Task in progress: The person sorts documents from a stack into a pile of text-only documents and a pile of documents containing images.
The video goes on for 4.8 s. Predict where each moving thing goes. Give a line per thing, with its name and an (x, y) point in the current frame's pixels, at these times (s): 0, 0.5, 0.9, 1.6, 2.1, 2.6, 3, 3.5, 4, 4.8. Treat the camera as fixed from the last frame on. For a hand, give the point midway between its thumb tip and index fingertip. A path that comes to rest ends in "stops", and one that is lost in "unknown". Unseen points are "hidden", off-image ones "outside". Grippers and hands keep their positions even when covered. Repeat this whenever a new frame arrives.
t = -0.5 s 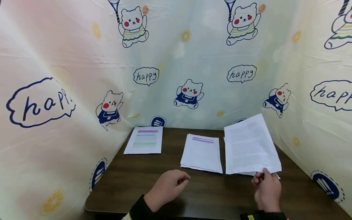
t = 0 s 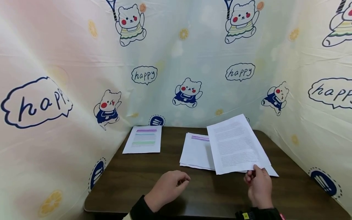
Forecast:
text-only sheet: (237, 145) (236, 148) (234, 148) (232, 149) (232, 150) (232, 151) (231, 152) (231, 151) (239, 147) (278, 145)
left hand: (189, 184) (189, 185) (189, 186) (189, 186) (189, 188) (190, 188) (190, 188) (187, 191) (189, 195) (190, 196)
right hand: (258, 169) (257, 169) (257, 170) (256, 169) (255, 170) (253, 169) (254, 170) (254, 170) (260, 169) (279, 169)

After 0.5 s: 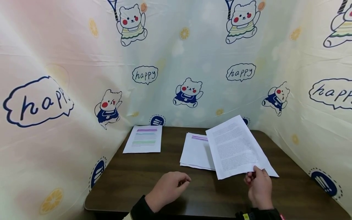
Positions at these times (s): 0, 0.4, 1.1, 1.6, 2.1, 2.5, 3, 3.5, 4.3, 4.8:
text-only sheet: (236, 148) (235, 149) (233, 149) (232, 150) (232, 151) (231, 152) (231, 151) (240, 147) (278, 145) (272, 144)
left hand: (189, 185) (190, 186) (190, 186) (190, 188) (190, 187) (191, 188) (188, 191) (189, 195) stops
right hand: (257, 169) (257, 170) (256, 169) (255, 170) (254, 169) (254, 170) (254, 170) (260, 169) (279, 169) (283, 168)

